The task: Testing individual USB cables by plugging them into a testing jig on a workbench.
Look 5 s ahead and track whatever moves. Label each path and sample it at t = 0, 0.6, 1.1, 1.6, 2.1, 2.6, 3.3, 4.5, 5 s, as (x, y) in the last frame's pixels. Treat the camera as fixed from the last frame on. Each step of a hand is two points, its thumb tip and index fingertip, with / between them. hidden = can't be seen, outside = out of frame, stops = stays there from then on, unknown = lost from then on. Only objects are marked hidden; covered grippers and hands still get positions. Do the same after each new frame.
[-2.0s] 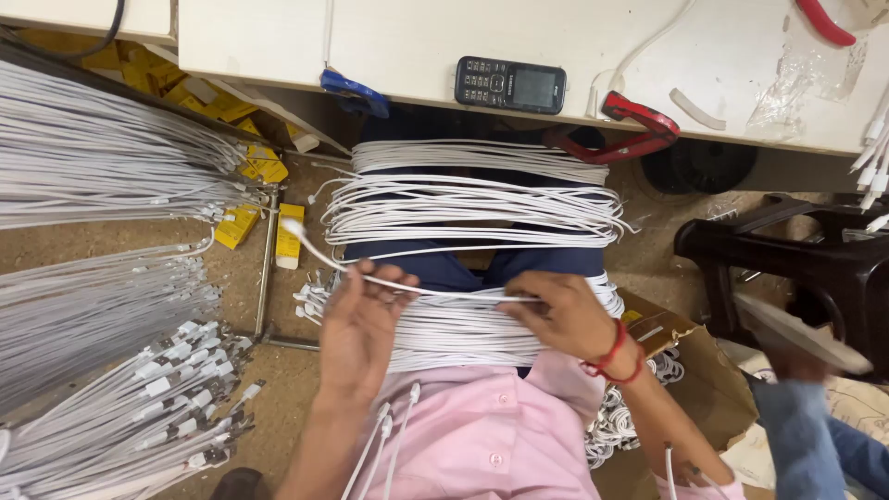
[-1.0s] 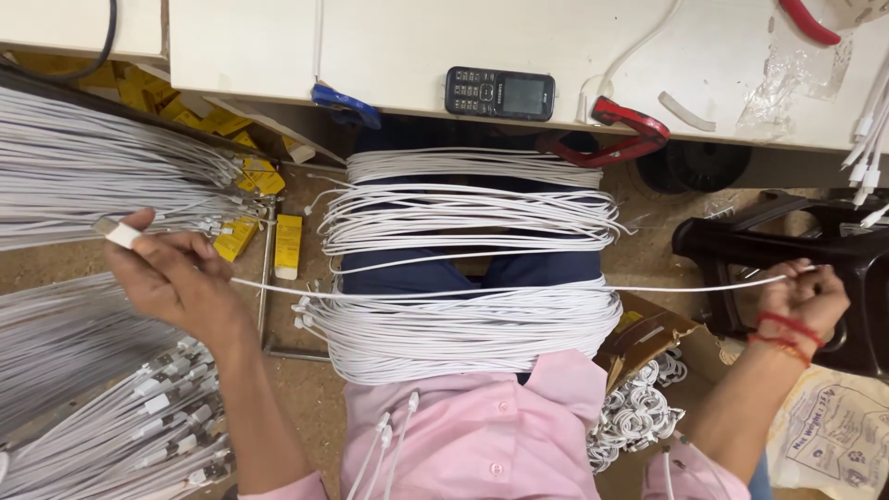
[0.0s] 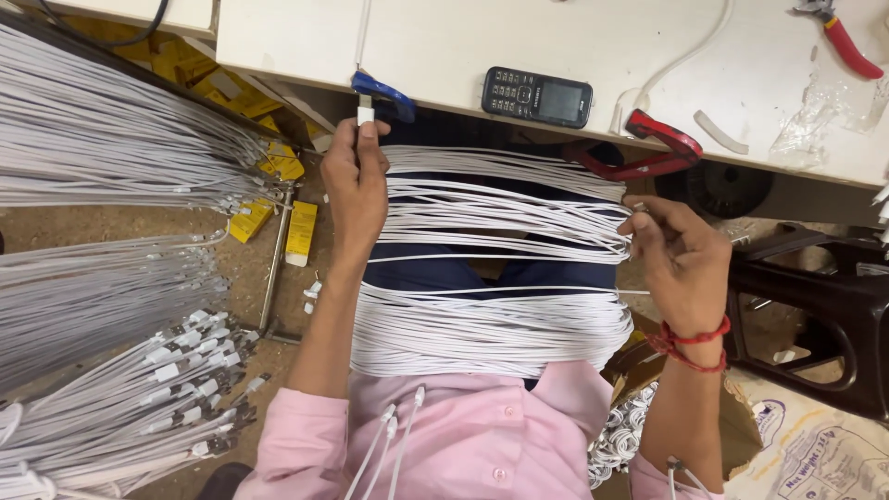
left hand: (369, 124)/(386, 135) (364, 112)/(383, 132) stops
right hand: (638, 215)/(630, 202) (632, 198)/(621, 196) (639, 160)/(619, 171) (626, 149)/(607, 159) (634, 144)/(612, 154) (626, 143)/(605, 154) (627, 150)/(599, 160) stops

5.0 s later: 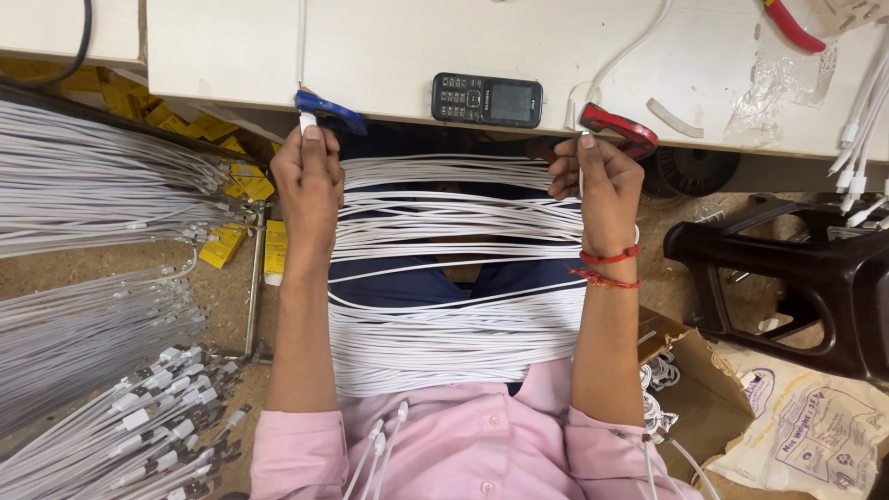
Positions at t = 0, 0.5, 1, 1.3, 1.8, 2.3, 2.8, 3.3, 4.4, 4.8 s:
white USB cable: (465, 300) (465, 300) (466, 301) (466, 302) (465, 301) (475, 290) (468, 233) (457, 241) hidden hidden
white USB cable: hidden hidden hidden hidden hidden hidden hidden hidden (536, 324) (492, 316)
left hand: (312, 123)/(337, 153) (312, 124)/(337, 154) (312, 125)/(336, 157) (311, 123)/(334, 156) (308, 121)/(334, 151) (327, 195)/(345, 217) outside/(60, 288) (247, 255)/(268, 241) (362, 297)/(382, 303) (256, 295)/(284, 295)
right hand: (589, 137)/(561, 152) (588, 136)/(561, 153) (590, 136)/(563, 153) (589, 136)/(565, 152) (591, 135)/(567, 153) (638, 187)/(613, 195) outside/(879, 209) (647, 237)/(654, 255) (537, 322)/(547, 314) (682, 284)/(696, 299)

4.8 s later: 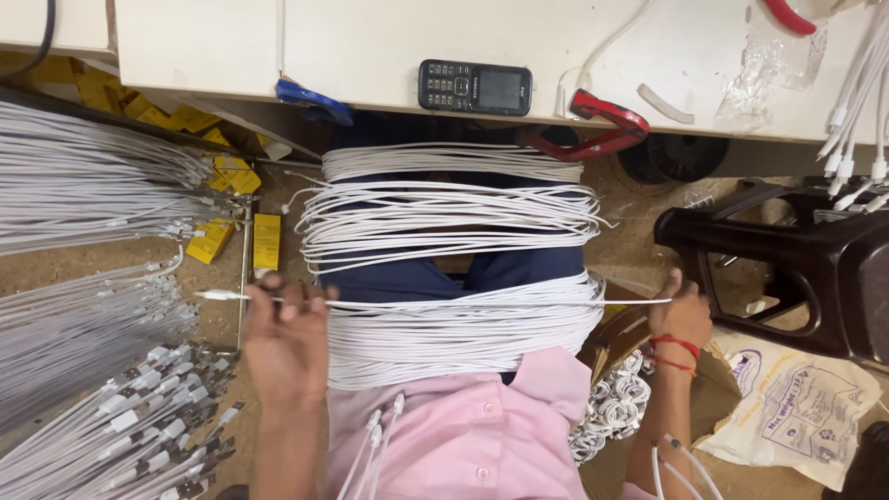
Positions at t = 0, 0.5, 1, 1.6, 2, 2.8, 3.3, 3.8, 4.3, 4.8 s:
white USB cable: (486, 304) (451, 294) (498, 289) (464, 297) (471, 295) (485, 295) (481, 293) stops
left hand: (245, 285)/(275, 285) (93, 284)/(149, 241) (285, 153)/(310, 159) (303, 134)/(334, 136) (288, 107)/(337, 138) (285, 101)/(331, 128) (282, 96)/(325, 127) (278, 93)/(322, 128) (286, 95)/(324, 132) (279, 97)/(316, 131)
right hand: (675, 270)/(688, 284) (720, 289)/(732, 264) (829, 224)/(820, 208) (582, 213)/(564, 206) (558, 220)/(541, 213) (580, 147)/(559, 145) (587, 121)/(567, 132) (587, 110)/(567, 126) (610, 102)/(554, 127) (607, 108)/(555, 129)

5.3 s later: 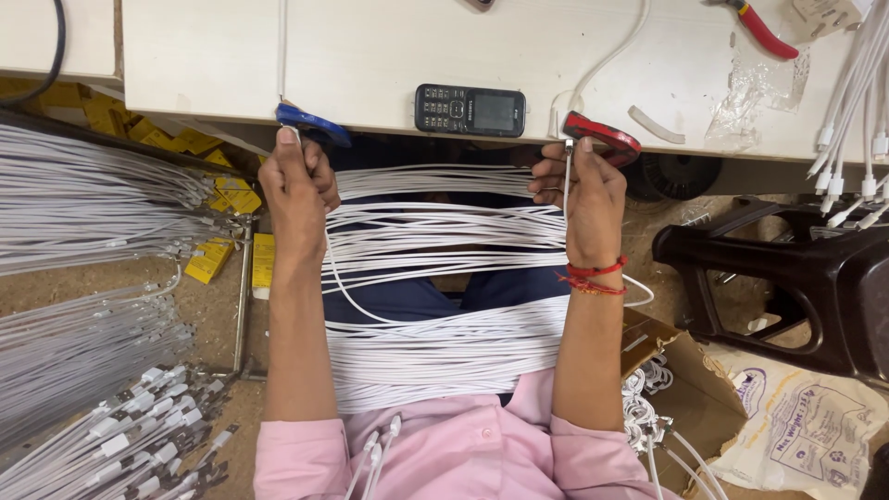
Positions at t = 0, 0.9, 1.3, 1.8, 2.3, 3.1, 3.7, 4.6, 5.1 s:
white USB cable: (472, 312) (473, 314) (472, 314) (472, 315) (467, 313) (451, 257) hidden hidden hidden
white USB cable: hidden hidden hidden hidden hidden hidden (483, 315) (488, 307) (455, 292)
left hand: (280, 127)/(311, 171) (280, 129)/(312, 173) (283, 130)/(314, 174) (281, 131)/(315, 174) (209, 230)/(258, 250) (214, 271)/(229, 261) (286, 255)/(267, 240) (277, 322)/(296, 320) (172, 299)/(202, 277)
right hand: (589, 140)/(547, 155) (577, 144)/(547, 155) (576, 143)/(548, 157) (560, 166)/(537, 183) (695, 189)/(672, 192) (698, 253)/(666, 248) (484, 340)/(485, 326) (586, 298)/(578, 289) (685, 295)/(709, 292)

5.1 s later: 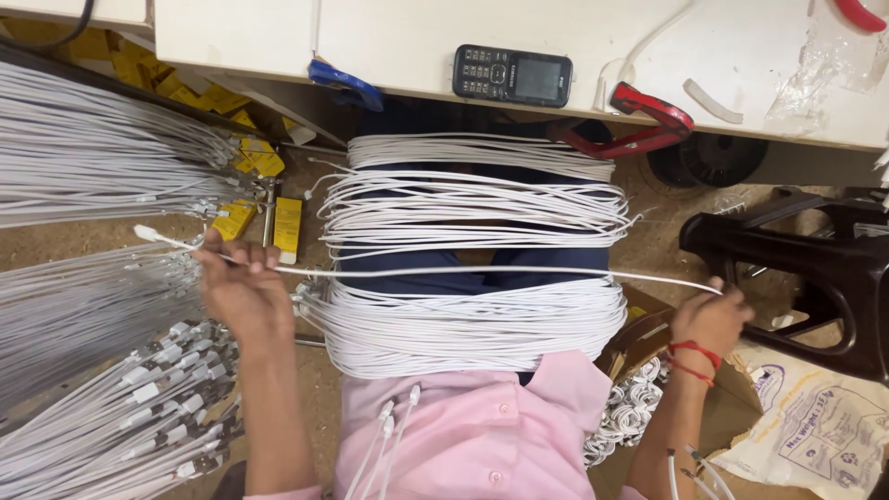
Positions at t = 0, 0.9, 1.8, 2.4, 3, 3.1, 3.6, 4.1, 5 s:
white USB cable: (472, 269) (530, 285) (507, 288) (497, 289) (494, 288) (496, 288) (496, 289) (498, 286) (490, 289)
left hand: (189, 254)/(220, 234) (312, 187)/(312, 175) (311, 91)/(358, 124) (311, 83)/(353, 120) (313, 84)/(355, 122) (312, 84)/(353, 123) (312, 83)/(353, 122) (308, 81)/(350, 116) (308, 83)/(345, 127)

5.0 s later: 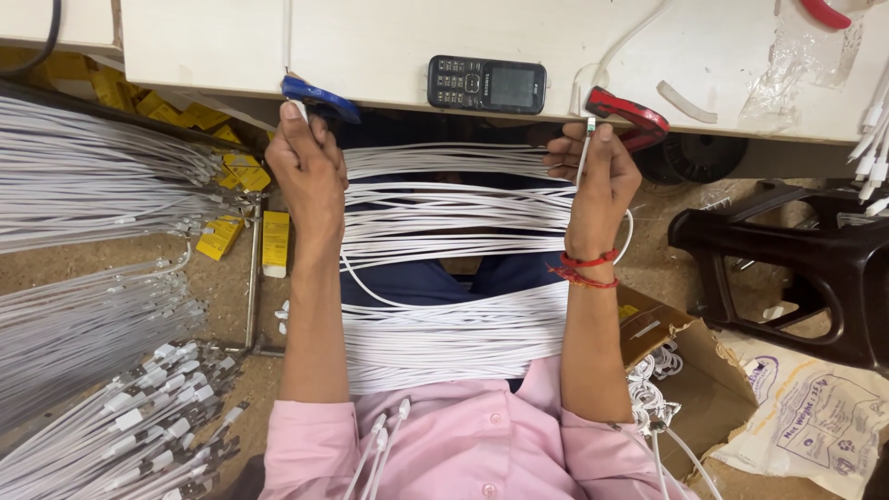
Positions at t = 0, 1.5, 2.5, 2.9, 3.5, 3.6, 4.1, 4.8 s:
right hand: (606, 129)/(567, 132) (595, 124)/(566, 137) (591, 135)/(564, 148) (588, 129)/(560, 141) (597, 116)/(569, 133) (598, 118)/(571, 134) (592, 120)/(565, 133) (591, 123)/(564, 137)

